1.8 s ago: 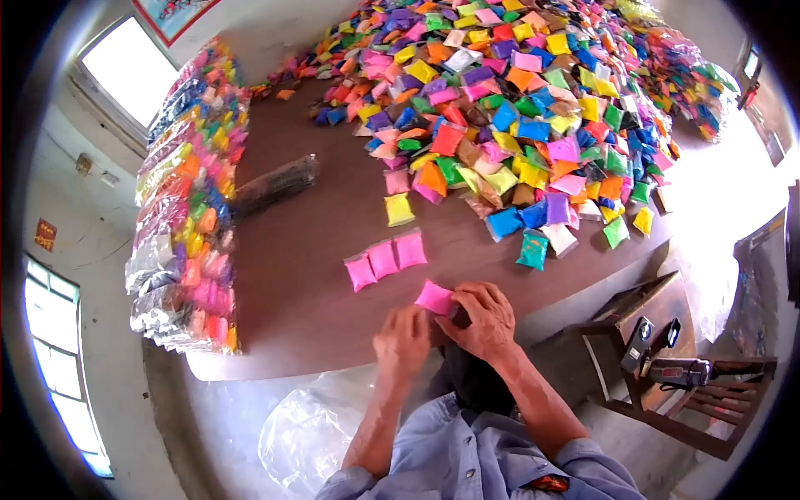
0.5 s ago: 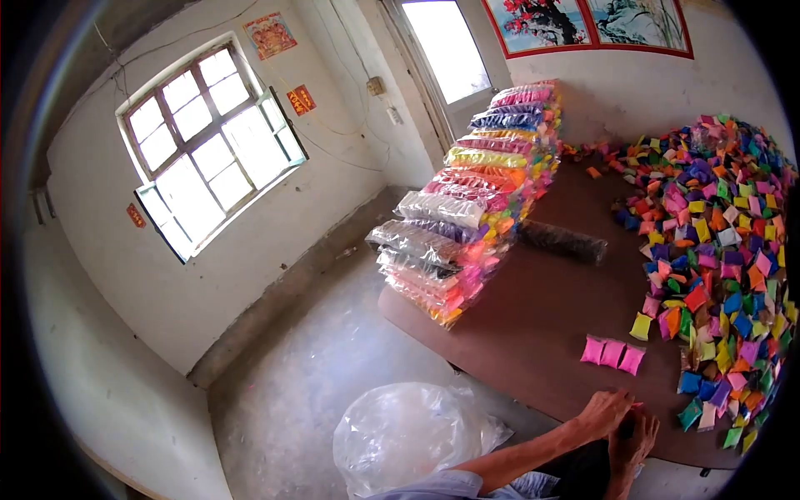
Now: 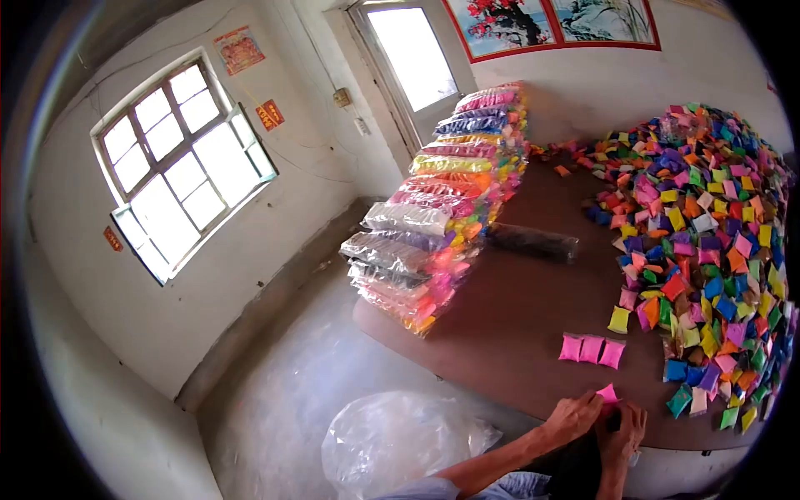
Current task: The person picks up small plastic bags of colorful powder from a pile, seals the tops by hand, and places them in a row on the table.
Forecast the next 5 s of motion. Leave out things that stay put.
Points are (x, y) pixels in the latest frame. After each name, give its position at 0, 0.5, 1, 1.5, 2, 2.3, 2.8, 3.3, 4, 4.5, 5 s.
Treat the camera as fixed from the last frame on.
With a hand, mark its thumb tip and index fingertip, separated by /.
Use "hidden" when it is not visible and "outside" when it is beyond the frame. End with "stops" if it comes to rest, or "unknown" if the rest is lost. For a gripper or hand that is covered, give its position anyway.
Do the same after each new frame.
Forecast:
thin pink plastic tool: hidden hidden hidden hidden (594, 395) hidden hidden hidden hidden hidden (557, 357)
left hand: (597, 411)/(599, 403) (594, 414)/(597, 408) (589, 408)/(590, 407) (590, 405)/(591, 402) (582, 400)/(583, 397) (598, 405)/(600, 403) (596, 401)/(597, 398) (596, 400)/(597, 395) (606, 390)/(603, 390) (607, 396)/(606, 393) (547, 361)/(547, 359)
right hand: (602, 418)/(619, 408) (603, 417)/(619, 410) (606, 414)/(621, 407) (607, 413)/(621, 407) (608, 416)/(621, 407) (609, 416)/(621, 406) (613, 415)/(620, 405) (619, 415)/(622, 404) (607, 415)/(617, 405) stops

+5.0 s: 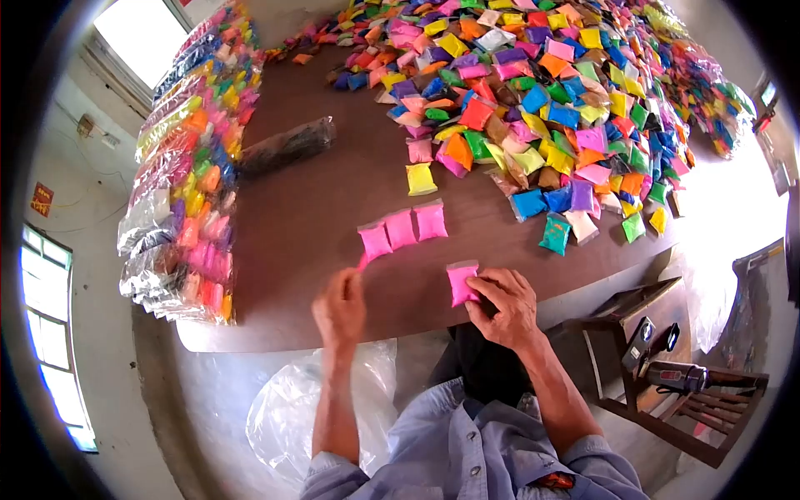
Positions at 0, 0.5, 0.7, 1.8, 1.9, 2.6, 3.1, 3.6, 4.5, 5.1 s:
pink powder bag: (462, 282) (405, 258) (390, 234) (400, 227) stops
thin pink plastic tool: (362, 264) (310, 267) (312, 266) (310, 267) (309, 268) (307, 269) (308, 273) (307, 271) (310, 275) (311, 282)
pink powder bag: (514, 69) (514, 69) (514, 69) (514, 69) (514, 69) (514, 69) (514, 69) (512, 63) (501, 247) (463, 264)
left hand: (353, 276)/(352, 273) (301, 279)/(300, 278) (301, 279)/(300, 278) (300, 278)/(300, 278) (299, 278)/(300, 278) (299, 278)/(299, 280) (298, 281)/(297, 282) (302, 275)/(299, 275) (300, 286)/(299, 284) (462, 269)/(458, 280)
right hand: (475, 301)/(473, 284) (409, 277)/(404, 256) (377, 256)/(372, 239) (394, 249)/(391, 226) (410, 241)/(409, 220) (435, 222)/(433, 208) (503, 86)/(507, 86) (502, 69)/(516, 63) (514, 261)/(509, 240) (480, 284)/(485, 259)

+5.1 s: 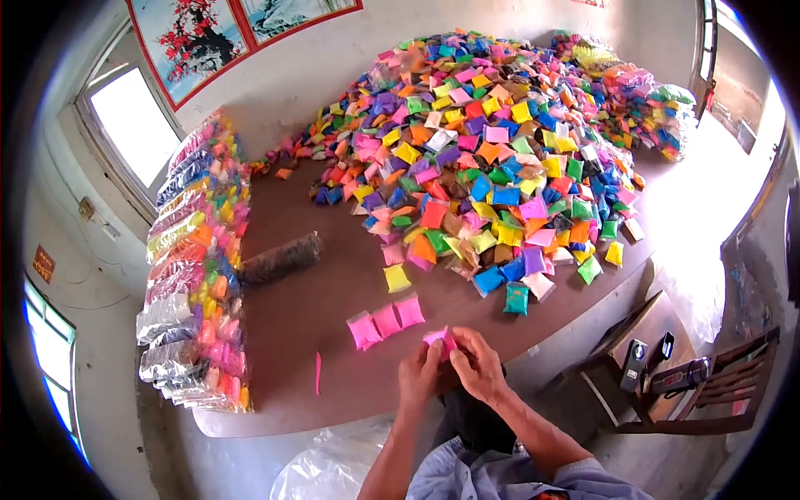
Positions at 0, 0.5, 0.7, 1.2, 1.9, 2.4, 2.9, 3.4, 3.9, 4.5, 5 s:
pink powder bag: (439, 340) (445, 344) (449, 355) (447, 352) (450, 342) (450, 340) (446, 347) (443, 347) (443, 348) (446, 343) (450, 339)
left hand: (438, 344)/(437, 353) (444, 350)/(438, 360) (441, 348)/(441, 353) (441, 349)/(439, 354) (448, 352)/(445, 361) (454, 355)/(445, 359) (440, 352)/(434, 362) (436, 350)/(435, 360) (447, 347)/(447, 351) stops
right hand: (453, 352)/(454, 332) (455, 340)/(453, 336) (453, 346)/(452, 340) (454, 340)/(455, 338) (459, 336)/(459, 334) (460, 337)/(461, 335) (453, 345)/(453, 338) (452, 346)/(452, 340) (455, 345)/(453, 341) (456, 339)/(459, 341) (458, 337)/(460, 336)

